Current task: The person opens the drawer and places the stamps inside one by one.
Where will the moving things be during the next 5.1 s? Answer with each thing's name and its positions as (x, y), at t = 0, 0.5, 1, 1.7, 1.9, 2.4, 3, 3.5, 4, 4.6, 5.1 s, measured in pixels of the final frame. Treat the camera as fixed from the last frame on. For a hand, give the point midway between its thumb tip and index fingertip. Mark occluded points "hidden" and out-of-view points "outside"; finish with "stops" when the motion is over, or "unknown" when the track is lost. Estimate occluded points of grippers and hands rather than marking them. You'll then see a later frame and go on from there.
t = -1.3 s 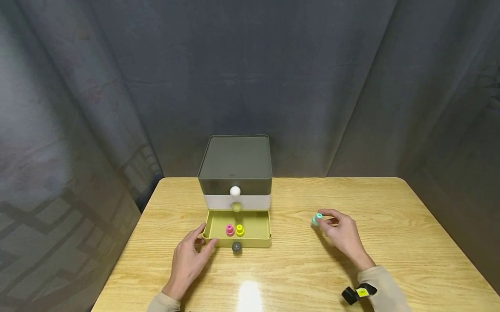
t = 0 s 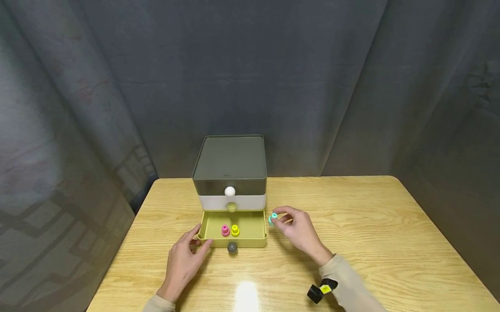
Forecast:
turquoise stamp: (273, 218) (255, 224) (244, 230) (241, 231) (241, 231) (242, 231) (246, 227) stops
left hand: (207, 234) (207, 234) (207, 235) (206, 235) (207, 234) (207, 235) (207, 235) (203, 234) (223, 246) (235, 253) (234, 245)
right hand: (275, 219) (256, 223) (245, 228) (242, 231) (242, 231) (242, 230) (258, 220) (284, 217) (309, 222) (321, 232) (323, 239)

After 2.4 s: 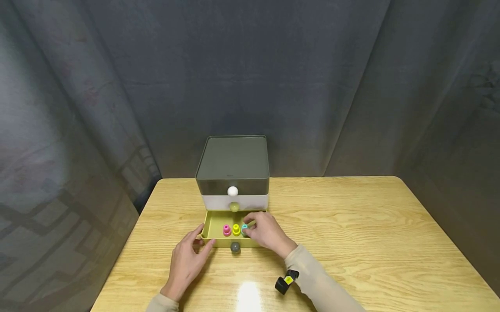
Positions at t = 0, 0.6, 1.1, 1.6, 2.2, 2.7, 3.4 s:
yellow-green drawer with dark knob: (236, 232) (236, 232) (236, 232) (236, 232) (236, 231) (236, 227) (236, 218)
left hand: (210, 234) (210, 234) (206, 233) (226, 245) (237, 252) (237, 244) (238, 229)
right hand: (245, 229) (260, 220) (286, 217) (312, 222) (324, 232) (326, 239) (324, 243)

